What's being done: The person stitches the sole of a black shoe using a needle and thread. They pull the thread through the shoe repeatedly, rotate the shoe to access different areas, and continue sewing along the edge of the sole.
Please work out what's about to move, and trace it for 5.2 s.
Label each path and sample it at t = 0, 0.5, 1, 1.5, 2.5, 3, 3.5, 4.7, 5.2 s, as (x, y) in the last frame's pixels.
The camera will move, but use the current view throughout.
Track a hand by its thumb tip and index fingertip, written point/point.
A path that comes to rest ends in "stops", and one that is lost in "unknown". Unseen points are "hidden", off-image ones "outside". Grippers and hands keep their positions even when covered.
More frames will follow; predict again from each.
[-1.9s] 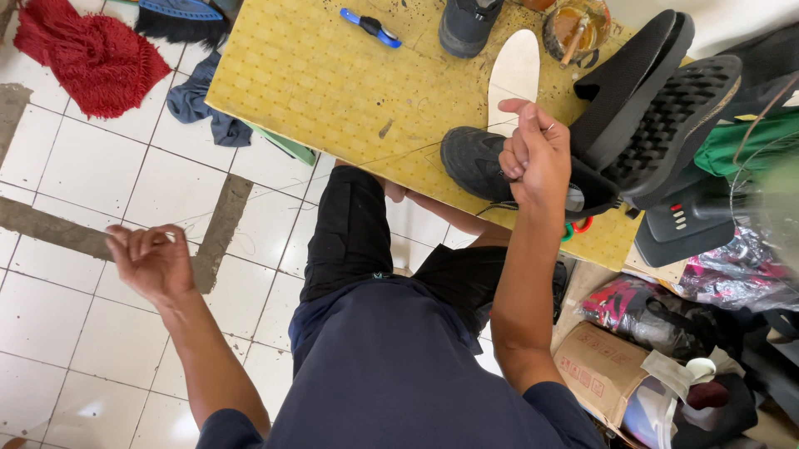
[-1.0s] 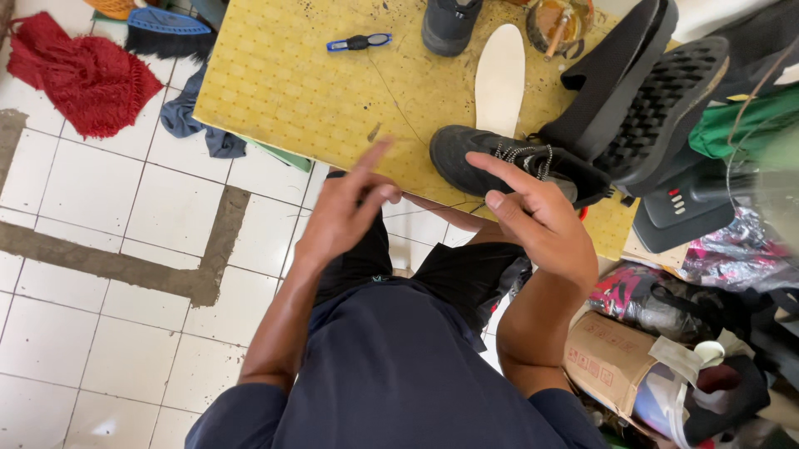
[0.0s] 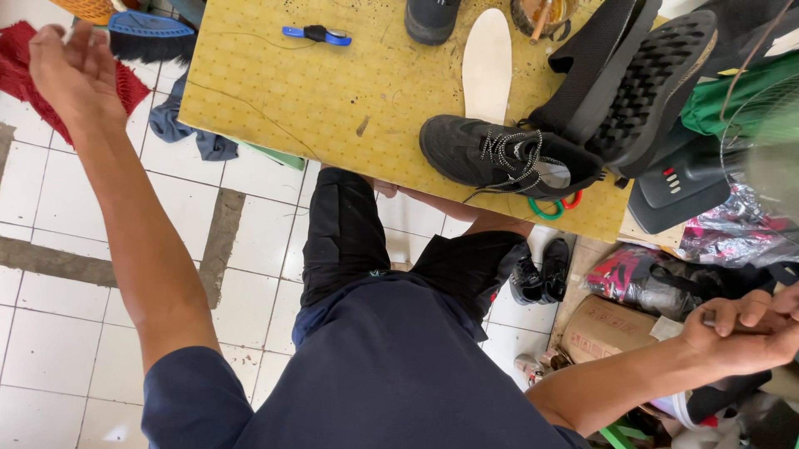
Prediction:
black lace-up shoe: (506, 156) (506, 156) (506, 156) (506, 156) (506, 156) (506, 156) (506, 156) (506, 172) (508, 174)
stitching awl needle: (712, 319) (725, 324) (737, 338) (750, 352) (663, 318) (610, 298) hidden hidden hidden
thin black thread: (256, 110) (263, 153) (269, 188) (274, 220) (265, 272) (266, 302) (256, 240) (273, 216) (273, 216)
left hand: (42, 30)/(61, 26) (401, 214)/(407, 188) (220, 173)/(234, 183) (151, 206)/(157, 171) unknown
right hand: outside/(787, 320) outside unknown

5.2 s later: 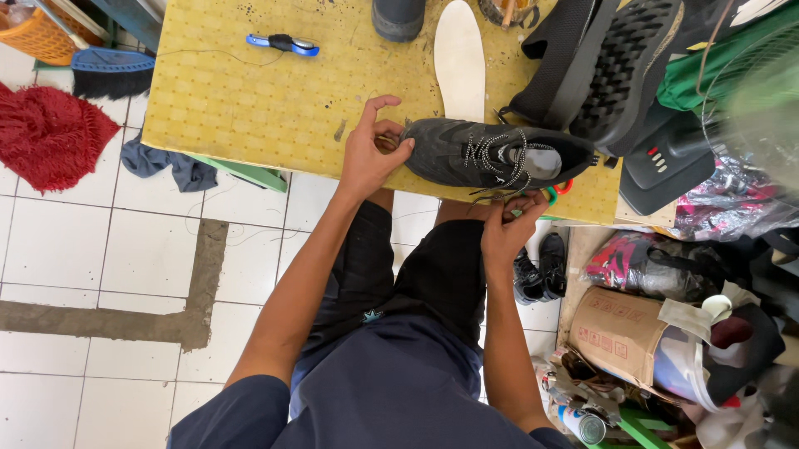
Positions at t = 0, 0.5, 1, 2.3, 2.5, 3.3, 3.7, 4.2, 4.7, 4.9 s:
black lace-up shoe: (494, 155) (495, 159) (495, 160) (426, 255) (421, 246) (424, 248) (423, 249) (424, 251) (431, 252) (430, 249)
stitching awl needle: hidden hidden hidden (471, 266) (471, 270) (471, 285) (473, 281) (473, 280) hidden hidden
left hand: (413, 147)/(398, 107) (413, 146)/(407, 118) (406, 148)/(407, 125) (418, 261)/(437, 261) (425, 258)/(436, 253) (436, 279)/(444, 270) (437, 278)/(444, 268) (438, 281)/(444, 269) (450, 285)/(457, 276) (449, 285)/(455, 278)
right hand: (508, 207)/(531, 198) (507, 208)/(543, 198) (517, 206)/(567, 185) (433, 296)/(468, 259) (451, 275)/(472, 249) (464, 280)/(456, 271) (468, 276)/(461, 270) (466, 277)/(461, 271) (471, 279)/(473, 281) (471, 273)/(474, 277)

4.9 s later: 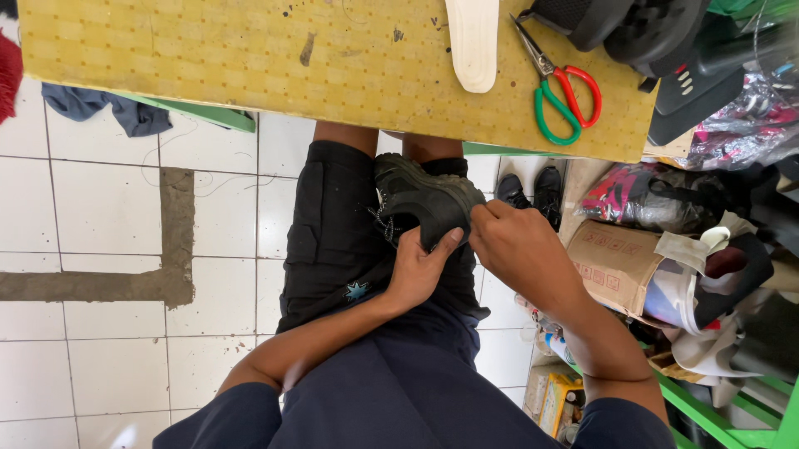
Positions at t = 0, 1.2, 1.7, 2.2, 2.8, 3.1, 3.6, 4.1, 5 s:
black lace-up shoe: (428, 200) (425, 209) (430, 203) (434, 209) (442, 211) stops
stitching awl needle: hidden (470, 233) (489, 217) (510, 200) (561, 194) (517, 223) (527, 245) (516, 239) (487, 230)
left hand: (452, 240)/(457, 231) (439, 231)/(450, 232) (447, 218)/(444, 239) (466, 228)/(472, 225) (467, 227)/(464, 244) (446, 226)/(446, 244) (436, 228)/(439, 250) (439, 226)/(446, 242) (457, 236)/(464, 221)
right hand: (480, 229)/(483, 233) (476, 241)/(484, 248) (486, 237)/(484, 236) (497, 240)/(491, 233) (498, 219)/(513, 217) (527, 201)/(515, 210) (504, 225)/(488, 231) (506, 227)/(502, 220) (511, 224)/(510, 236)

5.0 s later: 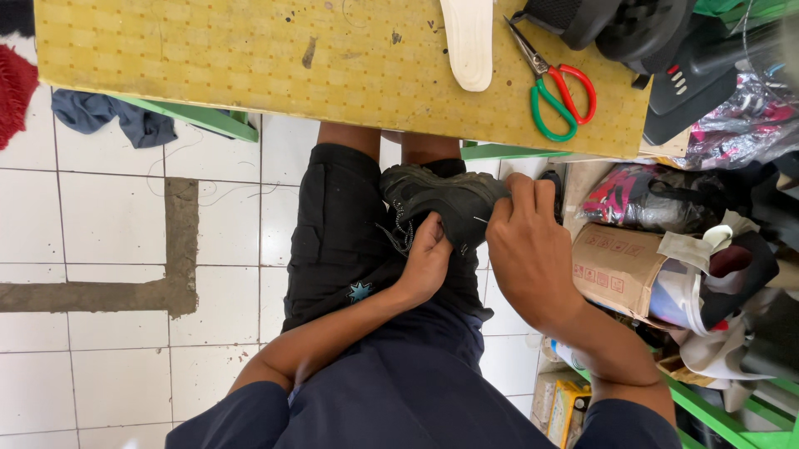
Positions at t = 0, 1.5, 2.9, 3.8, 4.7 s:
black lace-up shoe: (443, 205) (430, 185) (426, 204) stops
stitching awl needle: (489, 222) hidden (480, 242) (478, 236) (486, 240)
left hand: (459, 233)/(467, 218) (409, 205)/(430, 206) (436, 230)/(433, 237) (431, 225)/(418, 243) (437, 224)/(444, 226)
right hand: (512, 215)/(512, 227) (491, 231)/(482, 207) (452, 246)/(494, 274) (460, 240)/(500, 269) (479, 239)/(472, 226)

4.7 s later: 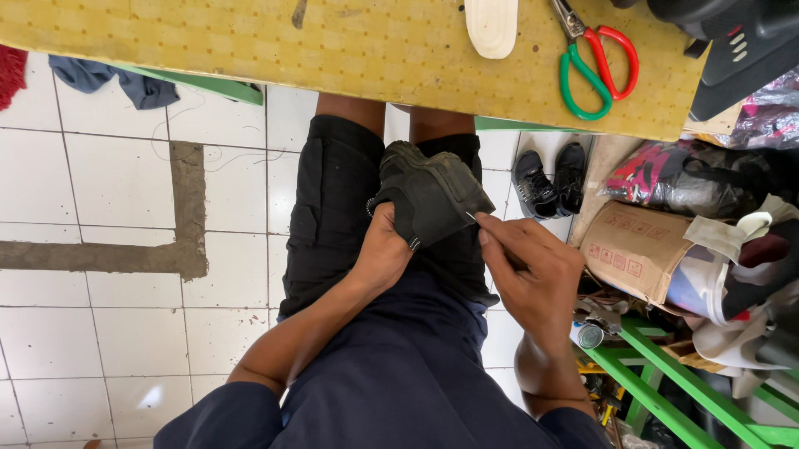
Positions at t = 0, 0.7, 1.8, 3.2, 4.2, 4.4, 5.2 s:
stitching awl needle: (494, 237) (492, 228) hidden hidden (503, 213) (508, 225) (522, 192)
left hand: (441, 214)/(449, 217) (453, 221)/(453, 236) (436, 224)/(430, 243) (451, 203)/(463, 209) (426, 192)/(443, 200) (430, 193)/(445, 202) (434, 201)/(447, 211)
right hand: (487, 234)/(480, 220) (490, 227)/(484, 231) (491, 219)/(500, 237) (513, 220)/(502, 222) (497, 213)/(486, 225) (490, 223)/(476, 225) (509, 214)/(500, 203)

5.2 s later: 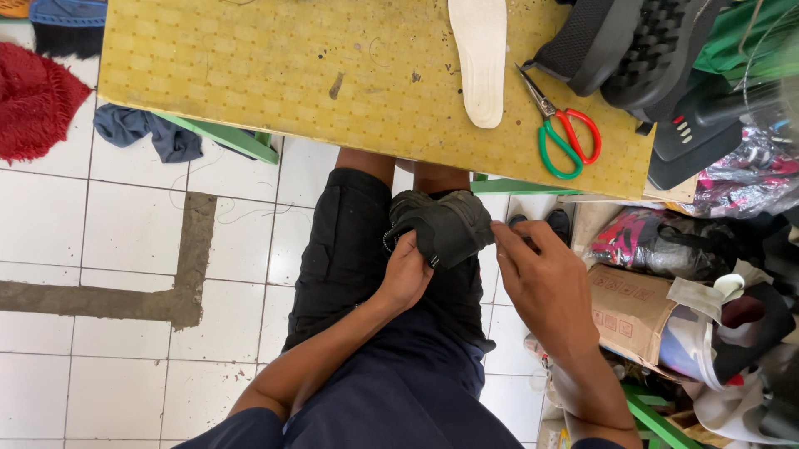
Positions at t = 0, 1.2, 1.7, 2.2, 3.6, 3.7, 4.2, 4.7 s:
black lace-up shoe: (442, 226) (440, 222) (435, 220) (433, 215) (424, 225) (424, 225) (430, 217) (427, 216)
stitching awl needle: (514, 229) (497, 218) (518, 251) (539, 282) (488, 289) (483, 286) (472, 240) (468, 242)
thin black thread: (247, 212) (476, 213) (475, 212) (492, 247) (469, 257) (470, 260) (465, 235) (461, 236)
left hand: (438, 242)/(449, 250) (434, 230)/(450, 225) (431, 229)/(448, 228) (422, 224)/(438, 215) (399, 229)/(414, 220) (400, 227)/(414, 218) (430, 236)/(437, 232) (439, 229)/(436, 240)
right hand: (504, 248)/(496, 239) (479, 219)/(474, 218) (474, 207)/(484, 212) (525, 303)/(533, 314) (460, 301)/(458, 297) (448, 310)/(448, 288) (444, 242)/(466, 237) (438, 242)/(468, 256)

